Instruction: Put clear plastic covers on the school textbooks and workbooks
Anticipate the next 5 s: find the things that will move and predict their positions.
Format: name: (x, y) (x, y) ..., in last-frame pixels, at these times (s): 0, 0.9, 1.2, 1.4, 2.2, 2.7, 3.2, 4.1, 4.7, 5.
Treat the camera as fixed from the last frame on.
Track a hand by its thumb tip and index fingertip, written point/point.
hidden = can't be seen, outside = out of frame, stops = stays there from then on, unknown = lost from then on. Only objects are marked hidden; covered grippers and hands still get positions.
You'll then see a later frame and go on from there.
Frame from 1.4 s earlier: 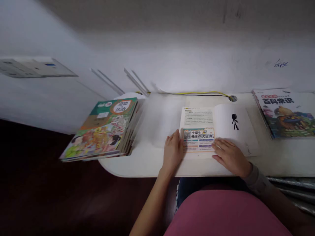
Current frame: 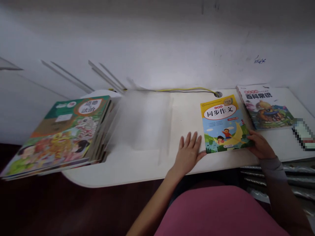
yellow and blue composition workbook: (225, 124) (222, 126) (222, 126) (223, 126) (219, 125) (213, 127) stops
left hand: (206, 152)/(201, 137) (211, 150)/(207, 137) (212, 151)/(207, 137) (212, 151)/(208, 136) (206, 140)/(204, 150) (179, 142)/(175, 131) (185, 145)/(178, 132) (188, 151)/(182, 138) (183, 149)/(183, 146) (180, 149)/(182, 148)
right hand: (246, 137)/(242, 130) (243, 135)/(243, 126) (243, 135)/(244, 125) (245, 134)/(246, 124) (207, 138)/(201, 126) (195, 140)/(192, 130) (197, 136)/(195, 127) (192, 141)/(189, 132) (198, 138)/(195, 129) (192, 140)/(189, 131)

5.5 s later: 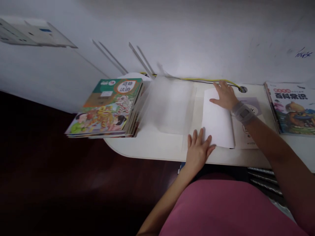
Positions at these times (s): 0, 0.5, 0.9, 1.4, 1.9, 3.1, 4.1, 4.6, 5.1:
left hand: (212, 147)/(210, 137) (216, 150)/(209, 129) (219, 153)/(210, 129) (220, 155)/(209, 129) (217, 153)/(214, 135) (228, 156)/(228, 139) (223, 152)/(231, 142) stops
right hand: (211, 100)/(214, 85) (212, 102)/(214, 96) (212, 104)/(213, 98) (211, 104)/(213, 98) (209, 96)/(208, 90) (215, 115)/(216, 101) (218, 115)/(217, 101) (218, 116)/(217, 103) (217, 117)/(216, 105)

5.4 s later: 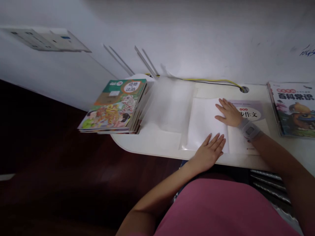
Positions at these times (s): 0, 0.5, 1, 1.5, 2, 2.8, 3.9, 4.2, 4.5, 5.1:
left hand: (222, 153)/(226, 141) (196, 137)/(185, 122) (188, 134)/(179, 123) (181, 136)/(182, 132) (178, 137)/(176, 129) (202, 140)/(190, 126) (187, 143)/(185, 132) (190, 142)/(182, 129) (190, 136)/(182, 125) (191, 146)/(199, 135)
right hand: (216, 117)/(216, 105) (214, 121)/(218, 108) (214, 156)/(216, 130) (214, 153)/(215, 130) (214, 158)/(213, 134) (192, 130)/(186, 116) (190, 115)/(188, 117) (194, 119)/(191, 120) (197, 120)/(190, 121) (212, 145)/(211, 133)

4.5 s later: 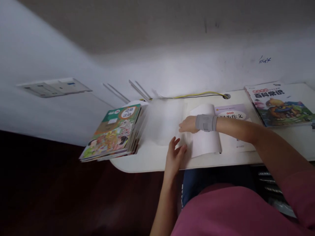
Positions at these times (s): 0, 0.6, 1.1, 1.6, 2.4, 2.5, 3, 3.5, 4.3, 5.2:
yellow and blue composition workbook: (218, 129) (217, 128) (241, 123) (237, 126) (222, 129) (222, 129) (221, 130) (221, 130) (216, 125) (272, 98)
clear plastic book cover: (217, 130) (216, 129) (239, 124) (239, 126) (224, 129) (224, 129) (223, 130) (221, 130) (216, 125) (272, 98)
left hand: (184, 145)/(176, 137) (187, 155)/(192, 143) (240, 144)/(245, 144) (239, 132)/(244, 123) (240, 150)/(238, 135) (241, 151)/(241, 138) (232, 142)/(231, 131) (211, 138)/(205, 128) (210, 141)/(206, 135) (275, 104)/(273, 100)
right hand: (189, 131)/(183, 132) (204, 149)/(203, 138) (239, 113)/(233, 107) (253, 122)/(248, 122) (234, 124)/(230, 118) (231, 117)/(228, 111) (238, 135)/(236, 125) (243, 145)/(241, 132) (248, 143)/(243, 132) (245, 142)/(242, 135)

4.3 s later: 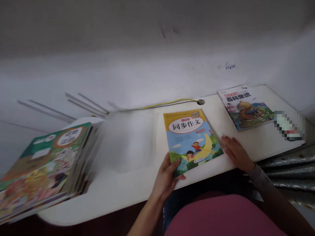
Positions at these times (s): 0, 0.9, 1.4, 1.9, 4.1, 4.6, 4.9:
yellow and blue composition workbook: (190, 138) (242, 102) stops
clear plastic book cover: (190, 138) (242, 102) stops
clear plastic book cover: hidden (126, 142) (126, 142) (126, 143) (162, 146) stops
green illustrated textbook: (43, 167) (43, 167) (43, 167) (43, 167) (33, 173) outside (115, 130)
left hand: (184, 159)/(181, 151) (245, 108)/(243, 104) (192, 129)/(194, 122) (144, 157)/(146, 154) outside outside (91, 172)/(95, 163)
right hand: (225, 150)/(220, 139) (223, 149)/(220, 142) (224, 150)/(220, 143) (222, 151)/(219, 144) (200, 170)/(197, 159) (199, 169)/(195, 158) (188, 177)/(187, 152)

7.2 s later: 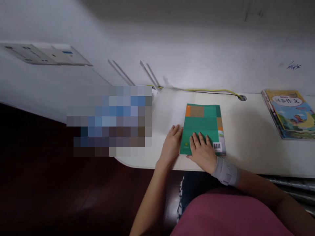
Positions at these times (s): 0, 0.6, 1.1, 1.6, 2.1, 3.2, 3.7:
green illustrated textbook: (203, 129) (203, 130) (208, 127) (213, 130) (215, 131) (217, 132) (217, 133)
left hand: (182, 136)/(185, 128) (179, 136)/(182, 130) (218, 145)/(220, 129) (240, 150)/(248, 145) (241, 150)/(249, 146) (255, 165)/(255, 147) (256, 168)/(256, 150)
right hand: (188, 154)/(190, 138) (194, 157)/(195, 147) (229, 139)/(226, 141) (252, 153)/(250, 141) (255, 151)/(254, 139) (255, 151)/(255, 138) (257, 150)/(259, 139)

